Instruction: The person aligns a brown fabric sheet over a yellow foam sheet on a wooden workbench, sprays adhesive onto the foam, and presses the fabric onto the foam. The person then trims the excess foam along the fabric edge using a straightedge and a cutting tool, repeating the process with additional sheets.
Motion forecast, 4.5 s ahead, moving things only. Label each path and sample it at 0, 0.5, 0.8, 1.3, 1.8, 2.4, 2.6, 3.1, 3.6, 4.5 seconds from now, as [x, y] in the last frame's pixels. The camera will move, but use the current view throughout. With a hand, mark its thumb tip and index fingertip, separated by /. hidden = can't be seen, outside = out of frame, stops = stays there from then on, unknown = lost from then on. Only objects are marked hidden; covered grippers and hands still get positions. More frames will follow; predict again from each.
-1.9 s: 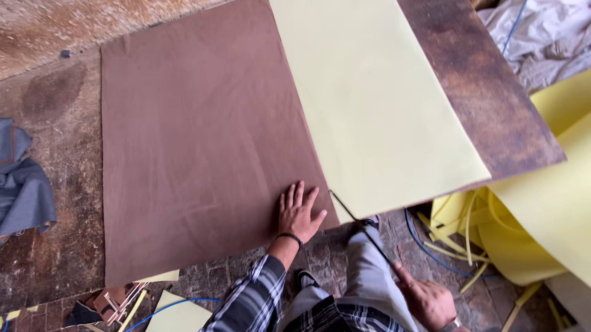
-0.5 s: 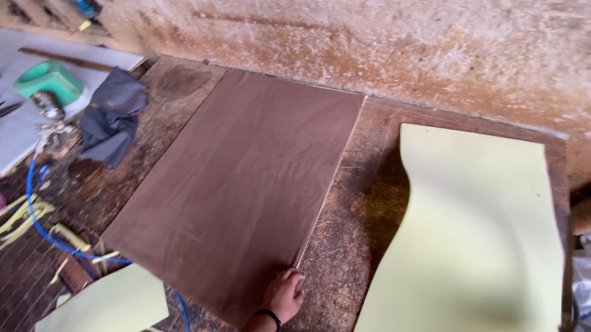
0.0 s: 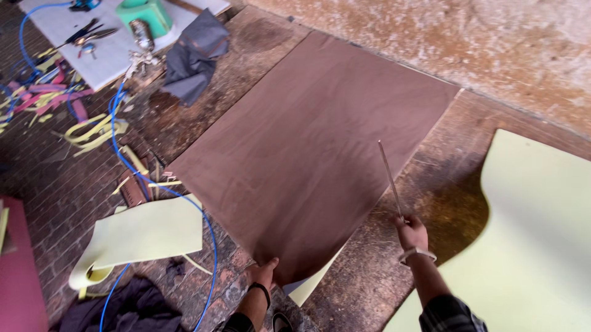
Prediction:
brown fabric sheet with grey backing: [309, 152] [313, 144] [298, 151] [355, 106] [318, 137] [311, 174] [309, 171] [309, 164] stops
yellow foam backing sheet: [309, 281] [295, 279] [314, 224] [327, 144] [229, 195] [234, 226] hidden hidden hidden hidden
long yellow foam sheet: [526, 244] [526, 244] [526, 244] [526, 244] [526, 244] [526, 244] [526, 244] [526, 244] outside outside
long metal blade: [391, 180] [421, 156] [445, 137] [506, 90] [371, 315] [306, 249] [301, 251] [383, 287] [457, 312] [512, 263]
left hand: [276, 257]/[264, 262] [257, 241]/[255, 243] [202, 238]/[208, 227] [169, 133]/[188, 122] [182, 91]/[197, 97] [202, 130]/[200, 130] [200, 138]/[197, 130] [306, 219]/[314, 192] [357, 305]/[379, 279] [464, 206]/[478, 184]
right hand: [394, 216]/[397, 213] [385, 157]/[392, 167] [379, 130]/[376, 133] [436, 93]/[444, 87] [341, 254]/[353, 257] [274, 250]/[272, 262] [272, 264]/[268, 273] [355, 313]/[365, 311] outside [509, 268]/[521, 267]

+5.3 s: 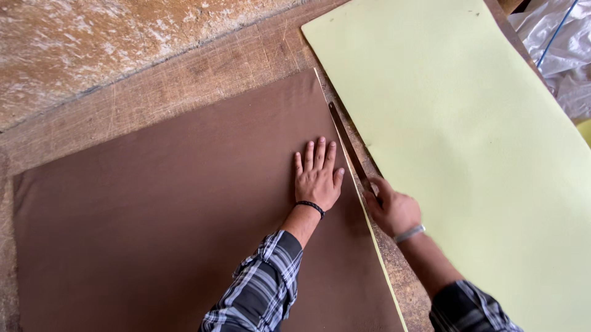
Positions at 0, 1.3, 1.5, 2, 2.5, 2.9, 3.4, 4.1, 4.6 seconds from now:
long metal blade: [351, 150] [373, 231] [375, 247] [374, 256] [394, 313] outside [405, 328] outside outside
left hand: [341, 170]/[332, 141] [354, 196]/[343, 165] [383, 305]/[373, 263] [382, 309]/[372, 270] [390, 320]/[377, 284] [390, 331]/[383, 296] outside/[393, 321] outside/[394, 327] outside/[393, 327]
right hand: [365, 192]/[372, 178] [393, 292]/[392, 265] [395, 306]/[394, 280] [393, 313]/[392, 289] outside outside outside outside outside

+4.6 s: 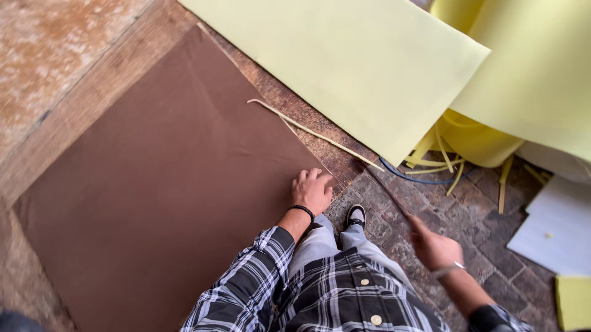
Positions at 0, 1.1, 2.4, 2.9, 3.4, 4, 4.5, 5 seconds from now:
brown fabric sheet with grey backing: [171, 198] [171, 198] [171, 198] [171, 198] [171, 198] [188, 171] [191, 162] [203, 150]
long metal blade: [385, 192] [479, 191] [352, 133] [218, 172] [241, 118] [183, 171] [154, 147] [154, 147]
thin yellow foam strip: [314, 134] [455, 188] hidden hidden hidden hidden hidden hidden
left hand: [330, 191]/[330, 178] [462, 185]/[457, 180] [269, 204]/[260, 199] [222, 226]/[215, 222] [146, 271]/[120, 280] outside [136, 266]/[134, 266] [262, 166]/[260, 165]
right hand: [412, 235]/[410, 215] [441, 236]/[436, 232] [366, 165]/[361, 159] [263, 178]/[269, 174] [277, 140]/[294, 134] [233, 181]/[242, 178] [249, 174]/[250, 167] [255, 141]/[255, 138]

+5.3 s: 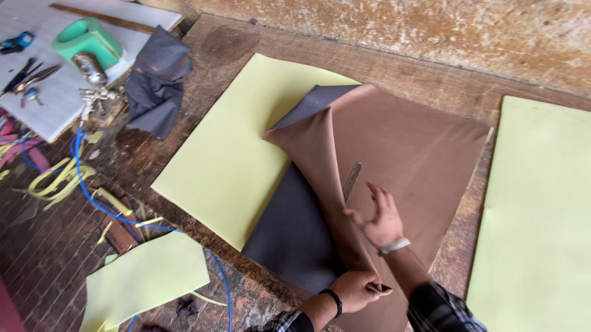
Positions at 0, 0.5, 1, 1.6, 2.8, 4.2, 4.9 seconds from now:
brown fabric sheet with grey backing: [360, 189] [363, 181] [381, 205] [380, 199] [374, 176] stops
metal spray gun: [92, 85] [92, 85] [92, 85] [92, 85] [92, 85] [112, 90] [285, 119]
blue air hose: [97, 205] [97, 205] [97, 205] [97, 205] [97, 205] [112, 210] [186, 240]
left hand: [380, 297]/[379, 292] [368, 298]/[366, 300] [365, 306]/[371, 306] [314, 278]/[316, 254] [200, 207]/[204, 202] [127, 126]/[125, 125] [239, 199]/[241, 173]
right hand: [349, 212]/[371, 181] [306, 172]/[322, 139] [457, 187]/[453, 185] [390, 196]/[402, 168] [256, 198]/[262, 191] [161, 146]/[169, 144] [269, 147]/[291, 134]

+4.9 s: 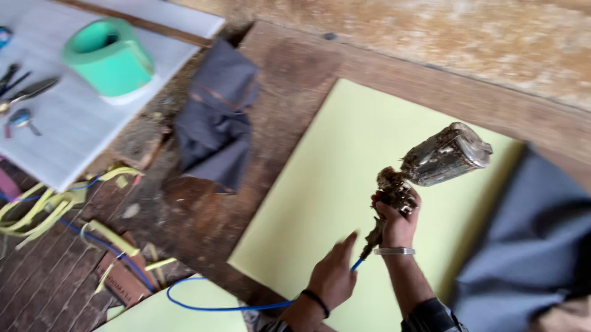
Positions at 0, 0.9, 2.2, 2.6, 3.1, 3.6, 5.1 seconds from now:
metal spray gun: [420, 175] [588, 144] [343, 164] [334, 216] [491, 276] [444, 202] outside
blue air hose: [249, 307] [395, 296] [330, 326] outside outside outside [414, 330]
left hand: [353, 273]/[351, 238] [350, 313]/[338, 322] outside outside outside outside [372, 315]/[361, 310]
right hand: [381, 203]/[406, 187] [530, 163]/[535, 163] [340, 192]/[339, 188] [338, 245]/[333, 234] [477, 304]/[473, 292] [417, 232]/[416, 210] [535, 210]/[533, 198]

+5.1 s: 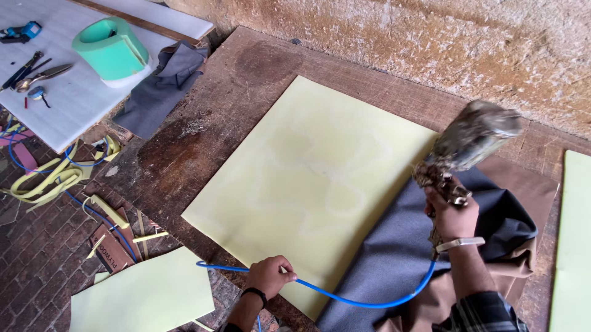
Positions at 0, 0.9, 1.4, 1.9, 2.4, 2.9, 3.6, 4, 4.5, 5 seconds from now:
metal spray gun: [457, 161] [352, 192] [310, 184] [276, 163] [135, 91] [138, 94] [121, 95] [121, 95] [121, 95] hidden
blue air hose: [332, 296] [315, 318] [294, 309] [232, 284] [128, 211] [124, 203] [107, 210] stops
left hand: [296, 278]/[289, 274] [259, 295]/[254, 286] [228, 284]/[221, 277] [166, 241]/[163, 240] [97, 218]/[98, 220] [110, 227]/[113, 226] [122, 203]/[128, 198] [186, 224]/[194, 213] [333, 307]/[338, 301] outside
right hand: [428, 192]/[430, 183] [351, 220]/[353, 219] [311, 225]/[315, 224] [272, 193]/[278, 185] [121, 112]/[144, 102] [125, 120]/[151, 106] [145, 124]/[132, 122] [229, 213]/[192, 190] outside/[355, 297] outside

